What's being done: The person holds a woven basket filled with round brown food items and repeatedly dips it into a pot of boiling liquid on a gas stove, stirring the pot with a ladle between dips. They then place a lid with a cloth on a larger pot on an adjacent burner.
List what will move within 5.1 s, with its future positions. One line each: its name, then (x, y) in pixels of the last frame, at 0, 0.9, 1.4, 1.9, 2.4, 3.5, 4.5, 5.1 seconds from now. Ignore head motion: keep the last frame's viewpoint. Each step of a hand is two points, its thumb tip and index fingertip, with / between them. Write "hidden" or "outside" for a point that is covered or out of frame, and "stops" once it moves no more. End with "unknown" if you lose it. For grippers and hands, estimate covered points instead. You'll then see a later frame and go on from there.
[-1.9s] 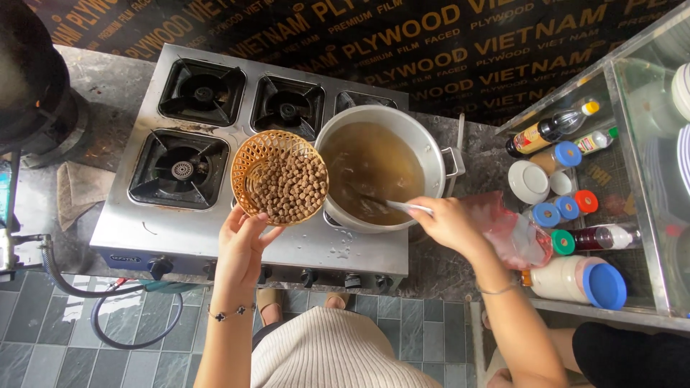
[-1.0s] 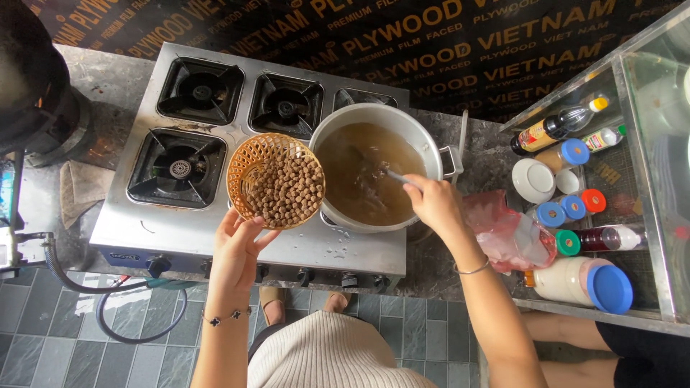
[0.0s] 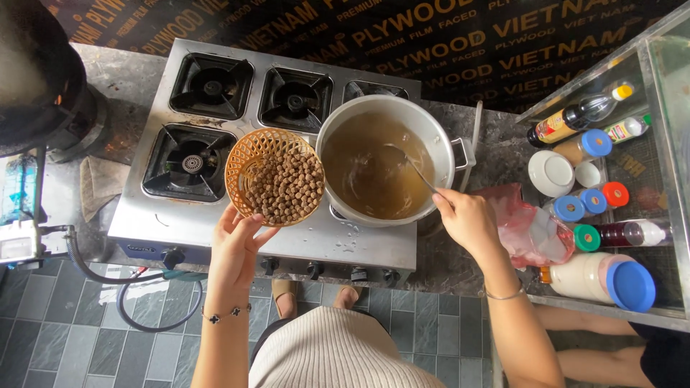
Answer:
woven basket of round brown food: (275, 177) (274, 180) (270, 182) (281, 169) (337, 124) (324, 133) (312, 140) (340, 135)
metal ladle: (418, 175) (433, 160) (409, 215) (417, 169) (395, 169) (435, 192) (389, 179) (402, 202)
left hand: (257, 216)/(252, 195) (257, 218)/(253, 198) (255, 222)/(251, 201) (268, 210)/(256, 182) (329, 164)/(305, 128) (322, 177)/(293, 139) (315, 182)/(281, 146) (339, 173)/(308, 137)
right hand: (436, 196)/(437, 190) (456, 189)/(455, 180) (424, 225)/(422, 217) (435, 183)/(434, 178) (410, 173)/(409, 166) (455, 201)/(455, 196) (401, 180)/(399, 176) (422, 203)/(421, 200)

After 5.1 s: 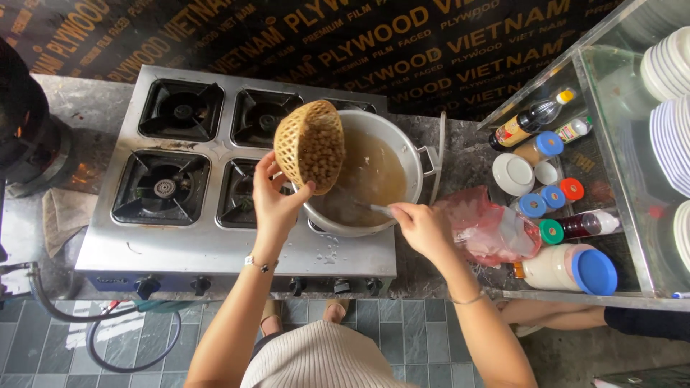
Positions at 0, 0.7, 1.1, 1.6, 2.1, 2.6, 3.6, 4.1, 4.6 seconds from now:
woven basket of round brown food: (309, 148) (242, 156) (217, 158) (248, 160) (280, 158) (320, 141) (256, 161) (260, 161) (204, 224)
metal ladle: (375, 208) (372, 202) (403, 184) (381, 180) (368, 198) (375, 205) (376, 172) (373, 208) (394, 176)
left hand: (312, 183)/(279, 151) (246, 199)/(216, 172) (224, 204)/(195, 182) (259, 204)/(223, 181) (292, 199)/(258, 173) (327, 183)/(287, 150) (261, 207)/(228, 178) (264, 205)/(235, 178) (203, 261)/(194, 247)
right hand: (394, 207)/(393, 204) (384, 201)/(385, 198) (423, 190)/(423, 186) (396, 187)/(397, 184) (385, 202)/(385, 198) (391, 214)/(389, 206) (394, 179)/(393, 175) (393, 213)/(391, 208) (431, 192)/(429, 187)

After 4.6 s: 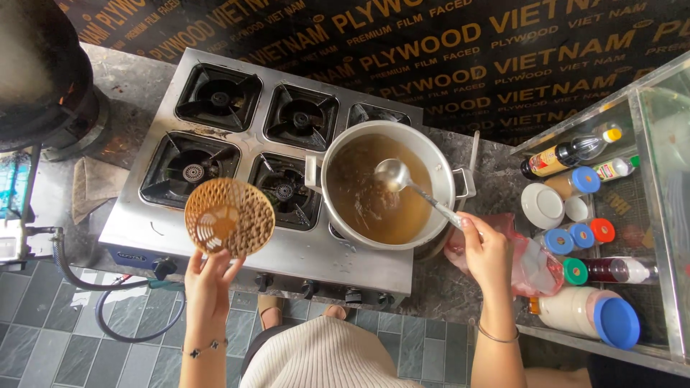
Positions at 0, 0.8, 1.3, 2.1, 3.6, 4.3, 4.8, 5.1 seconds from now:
woven basket of round brown food: (230, 218) (243, 238) stops
metal ladle: (426, 197) (399, 229) (443, 209) (403, 228) (422, 234) (455, 238) (421, 225) (406, 233)
left hand: (222, 253)/(215, 237) (229, 272)/(234, 264) (197, 280)/(189, 271) (191, 283)/(185, 273) (198, 271)/(194, 263) (187, 265)/(178, 256) (182, 277)/(172, 270) (185, 277)/(177, 270)
right hand: (463, 220)/(461, 213) (426, 230)/(415, 229) (477, 233)/(468, 225) (452, 233)/(429, 238) (470, 260)/(460, 248) (476, 289)/(480, 289) (425, 238)/(428, 240) (428, 242)/(426, 245)

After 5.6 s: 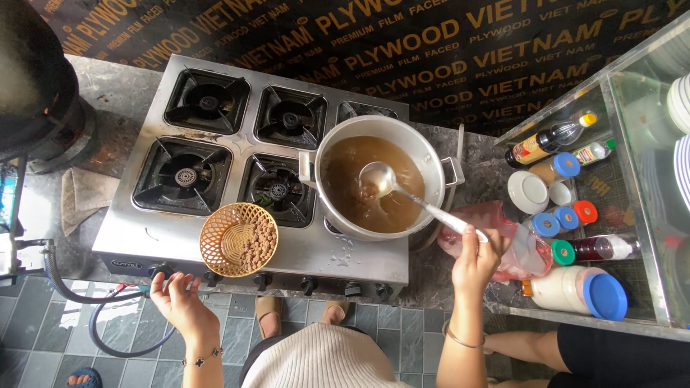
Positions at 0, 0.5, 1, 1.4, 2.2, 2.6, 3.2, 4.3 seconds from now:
metal ladle: (423, 206) (428, 211) (378, 219) (398, 183) (373, 202) (421, 190) (370, 197) (368, 188)
left hand: (178, 277)/(161, 273) (175, 279)/(159, 275) (170, 280)/(157, 276) (175, 280)/(162, 275) (177, 279)/(167, 274) (177, 279)/(167, 273) (191, 269)/(182, 263) (203, 257)/(196, 254)
right hand: (468, 230)/(465, 232) (436, 234)/(440, 231) (394, 236)/(397, 235) (412, 197)/(417, 191) (388, 222)/(387, 211) (435, 207)/(433, 200) (389, 212)/(387, 203) (388, 200)/(385, 193)

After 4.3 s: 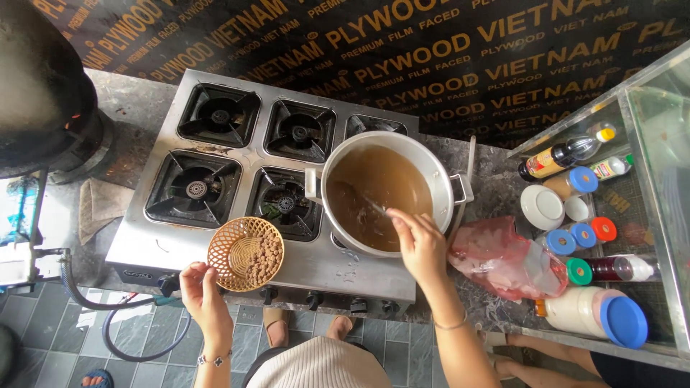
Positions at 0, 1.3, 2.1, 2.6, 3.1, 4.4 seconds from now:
metal ladle: (375, 205) (437, 210) (430, 199) (385, 227) (424, 229) (426, 196)
left hand: (211, 270)/(204, 266) (185, 280)/(178, 275) (177, 280)/(168, 278) (221, 272)/(214, 268) (227, 276)/(221, 272) (219, 271)/(212, 268)
right hand: (395, 218)/(392, 210) (460, 233)/(457, 226) (453, 215)/(451, 210) (408, 244)/(406, 235) (444, 252)/(440, 242) (440, 214)/(439, 207)

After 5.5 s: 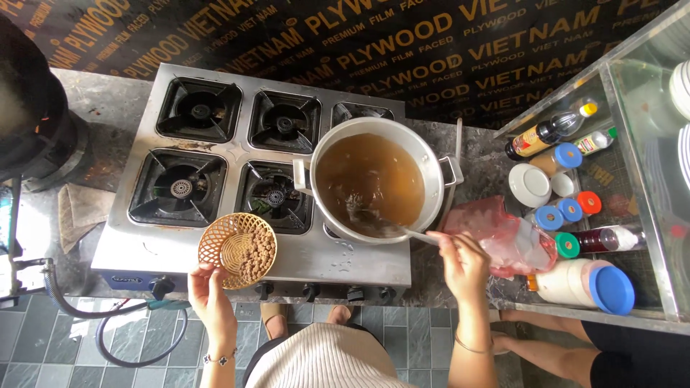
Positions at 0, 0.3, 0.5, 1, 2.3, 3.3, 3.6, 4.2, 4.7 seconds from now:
metal ladle: (405, 231) (373, 184) (409, 177) (383, 212) (381, 227) (368, 218) (398, 183) (381, 203) (381, 228)
left hand: (217, 271)/(213, 267) (203, 277)/(199, 274) (199, 278)/(193, 275) (197, 283)/(192, 281) (189, 297)/(182, 294) (185, 296)/(179, 292) (192, 287)/(185, 283) (207, 269)/(201, 265) (220, 261)/(216, 259)
right hand: (442, 236)/(434, 231) (389, 203)/(389, 193) (422, 192)/(421, 186) (408, 229)/(404, 223) (409, 233)/(399, 235) (379, 222)/(379, 229) (400, 188)/(401, 196) (390, 212)/(391, 223) (384, 243)/(385, 249)

